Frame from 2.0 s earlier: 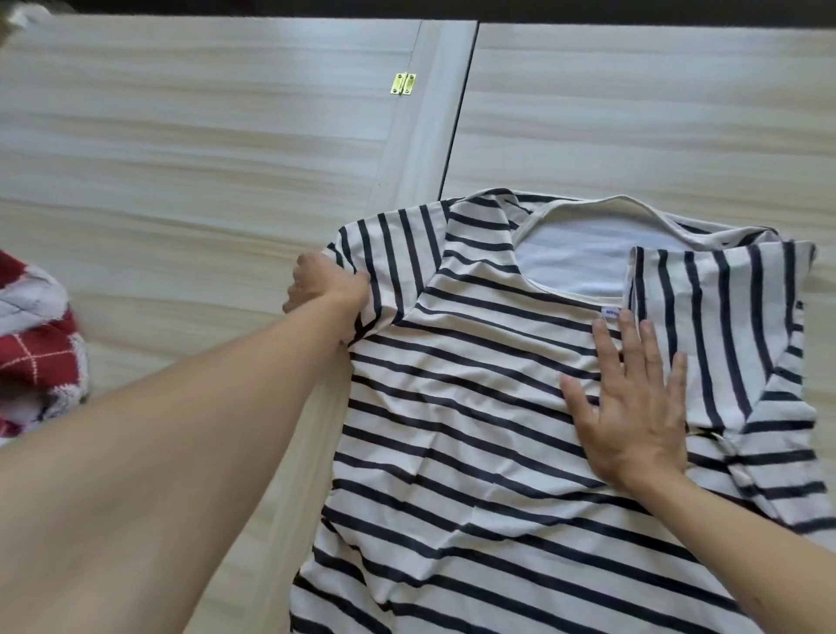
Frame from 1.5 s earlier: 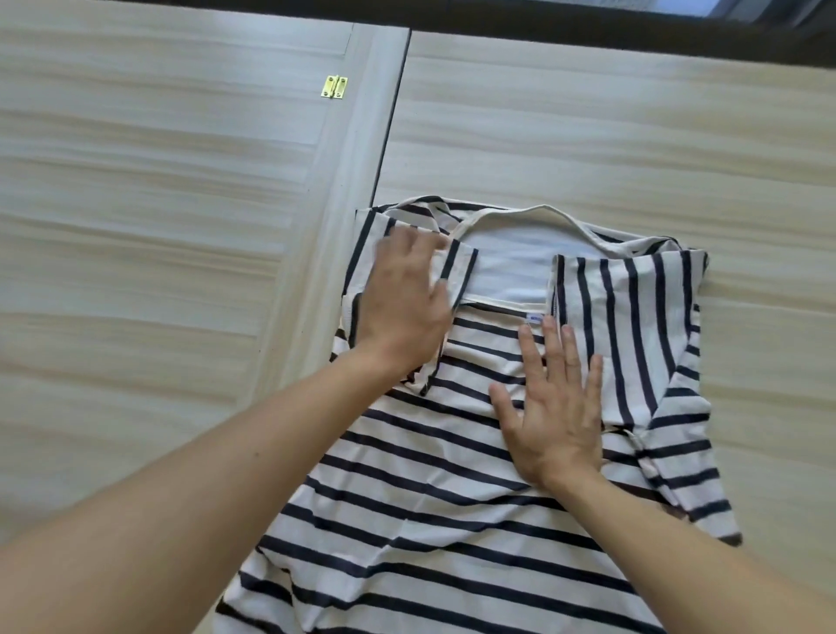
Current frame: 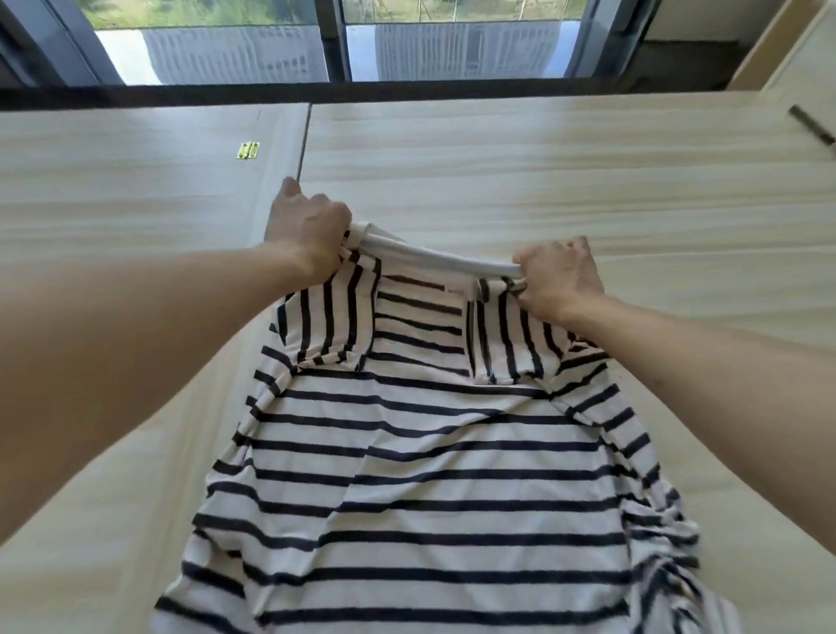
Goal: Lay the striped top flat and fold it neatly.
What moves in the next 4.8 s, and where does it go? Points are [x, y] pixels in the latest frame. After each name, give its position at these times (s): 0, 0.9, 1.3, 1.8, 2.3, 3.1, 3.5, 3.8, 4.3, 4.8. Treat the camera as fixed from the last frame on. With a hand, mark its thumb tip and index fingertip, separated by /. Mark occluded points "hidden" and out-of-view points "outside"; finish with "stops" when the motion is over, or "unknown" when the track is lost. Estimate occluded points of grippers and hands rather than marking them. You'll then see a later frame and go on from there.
navy and white striped top: [438, 457] [447, 605] outside outside outside outside outside outside outside outside
left hand: [323, 230]/[327, 237] outside outside/[348, 554] outside [458, 480]/[471, 431] [399, 561]/[406, 556] outside outside outside outside
right hand: [536, 269]/[525, 268] outside outside/[511, 554] [545, 602]/[531, 500] [568, 481]/[597, 387] [708, 619]/[682, 532] outside outside outside [673, 498]/[695, 482]

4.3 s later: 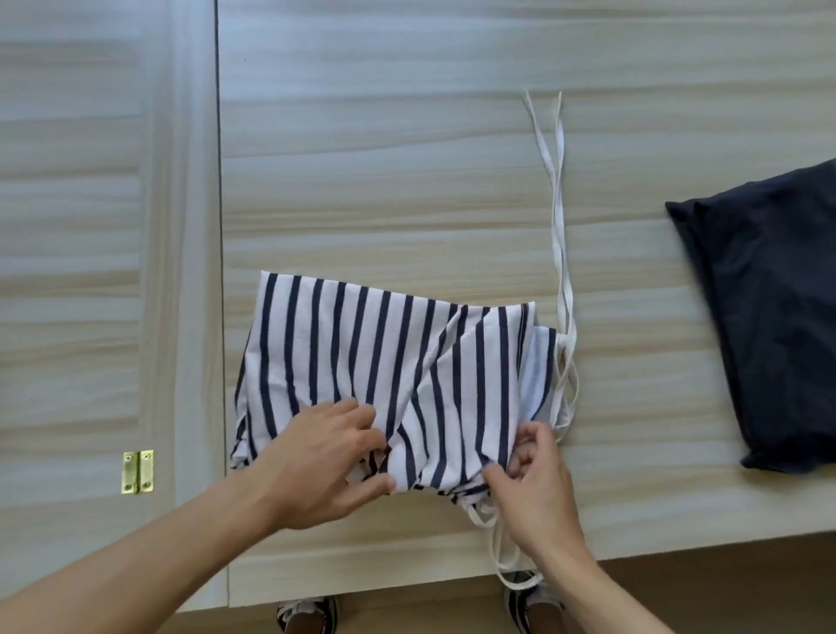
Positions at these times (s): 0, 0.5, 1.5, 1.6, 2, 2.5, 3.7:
left hand: [399, 470]/[384, 453] [530, 471]/[518, 403] [457, 403]/[452, 403] [455, 368]/[446, 381] [440, 448]/[453, 380] [482, 478]/[495, 408] [473, 487]/[470, 424]
right hand: [489, 466]/[506, 436] [547, 231]/[567, 222] [553, 464]/[579, 446] [519, 512]/[559, 492] [523, 516]/[524, 528] [520, 526]/[525, 513] [440, 400]/[429, 393]

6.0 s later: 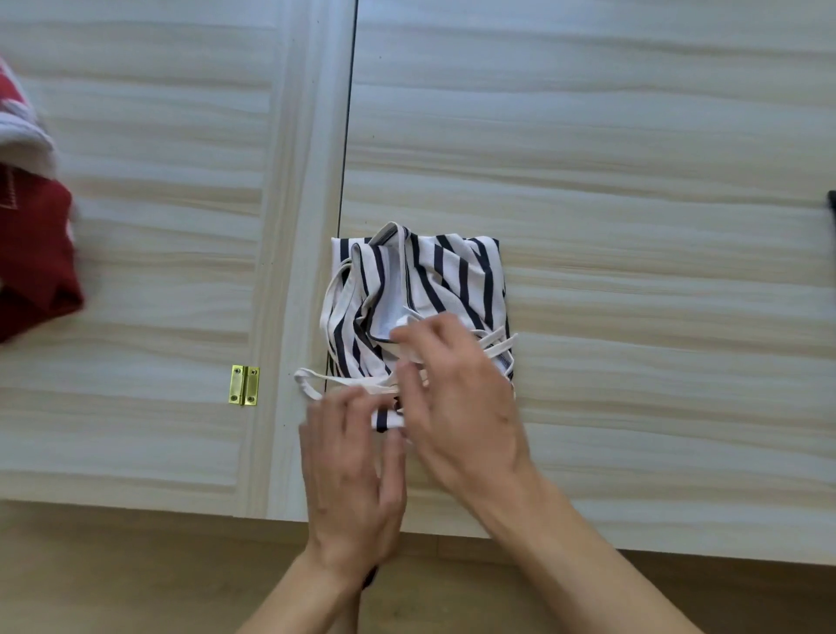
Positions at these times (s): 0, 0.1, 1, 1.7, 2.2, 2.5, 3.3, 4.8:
navy and white striped top: [418, 320] [417, 329] [402, 324] [401, 344] [490, 346] [495, 344] [502, 351] [414, 335]
left hand: [396, 425]/[383, 387] [415, 407]/[377, 347] [248, 244]/[287, 285] [72, 112]/[148, 183] [363, 277]/[390, 292] [386, 233]/[425, 258] [455, 261]/[480, 283] [390, 438]/[404, 440]
right hand: [407, 358]/[391, 329] [447, 367]/[425, 320] [344, 401]/[384, 295] [502, 309]/[492, 304] [602, 377]/[617, 356] [516, 361]/[567, 325] [625, 422]/[660, 413] [468, 345]/[458, 324]

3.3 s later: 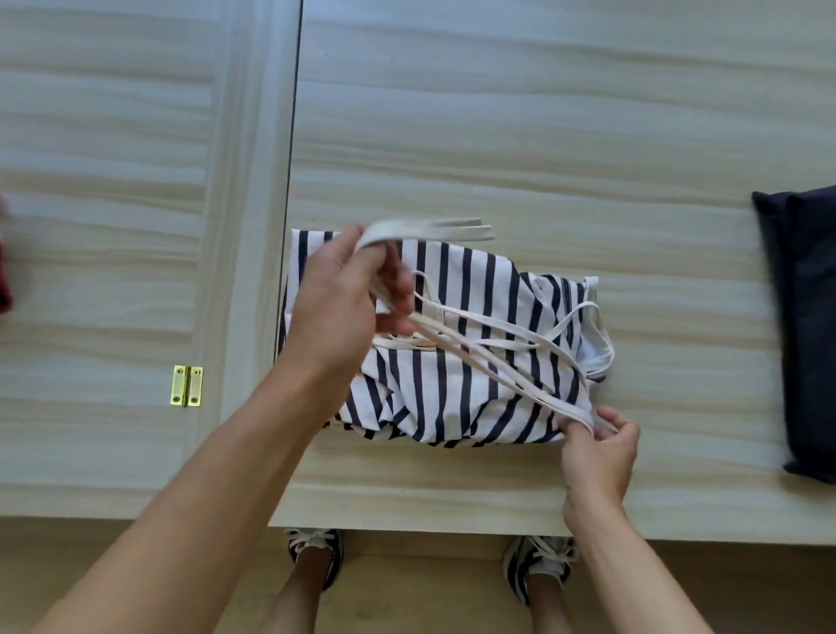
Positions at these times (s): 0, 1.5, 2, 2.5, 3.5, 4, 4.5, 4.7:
navy and white striped top: [444, 346] [351, 331] [358, 334] [361, 342] [357, 338] [416, 332] outside outside
left hand: [383, 256]/[406, 277] [325, 433]/[341, 435] [361, 252]/[374, 252] [363, 221]/[362, 233] [363, 369]/[283, 325] [420, 335]/[406, 309] outside outside
right hand: [568, 413]/[601, 404] [408, 340]/[397, 319] [360, 400]/[339, 375] [385, 408]/[393, 374] [387, 368]/[421, 339] [462, 351]/[488, 307] outside outside

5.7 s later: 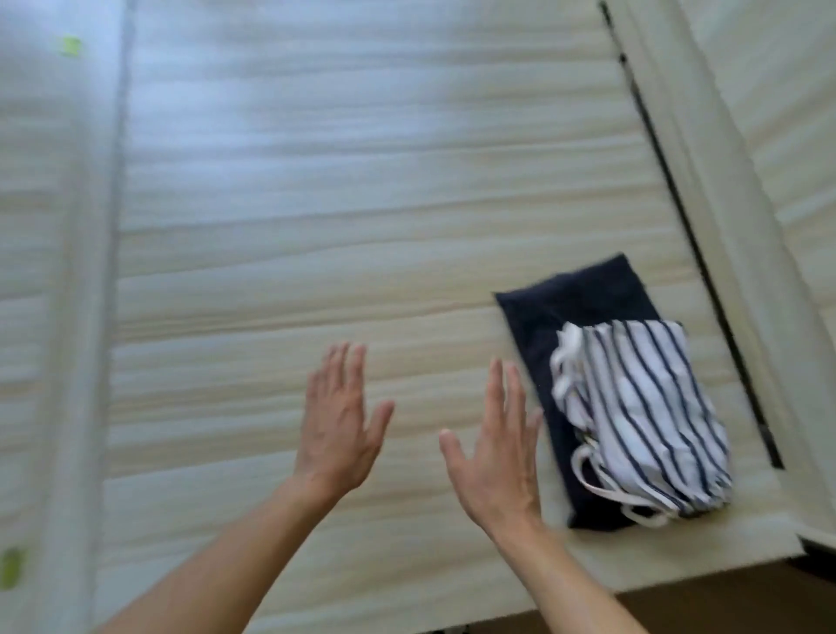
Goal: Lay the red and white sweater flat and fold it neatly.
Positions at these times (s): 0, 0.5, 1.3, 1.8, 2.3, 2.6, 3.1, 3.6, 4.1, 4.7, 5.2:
red and white argyle sweater: outside outside outside [212, 385] [89, 350] outside hidden hidden hidden hidden hidden
left hand: [389, 398]/[359, 347] outside outside outside unknown
right hand: [441, 427]/[503, 356] outside outside outside unknown

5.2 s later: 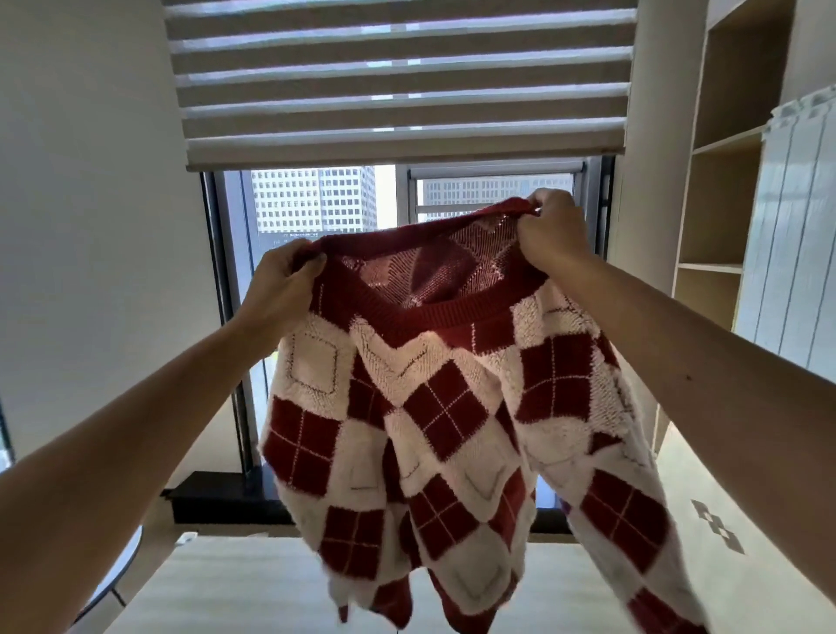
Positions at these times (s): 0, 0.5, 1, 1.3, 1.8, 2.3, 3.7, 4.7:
red and white argyle sweater: [444, 418] [419, 479] [435, 482] [448, 469] [584, 508] [535, 489] outside outside
left hand: [320, 256]/[338, 260] [392, 310]/[383, 324] [358, 300]/[351, 313] [302, 344]/[310, 359] [579, 540]/[545, 471] [466, 382]/[484, 391] [327, 548]/[322, 554] [341, 603]/[333, 582]
right hand: [528, 221]/[517, 221] [513, 277]/[507, 290] [558, 306]/[554, 309] [545, 276]/[552, 279] [475, 298]/[505, 291] [579, 320]/[611, 284] [515, 497]/[514, 482] [431, 588]/[441, 573]

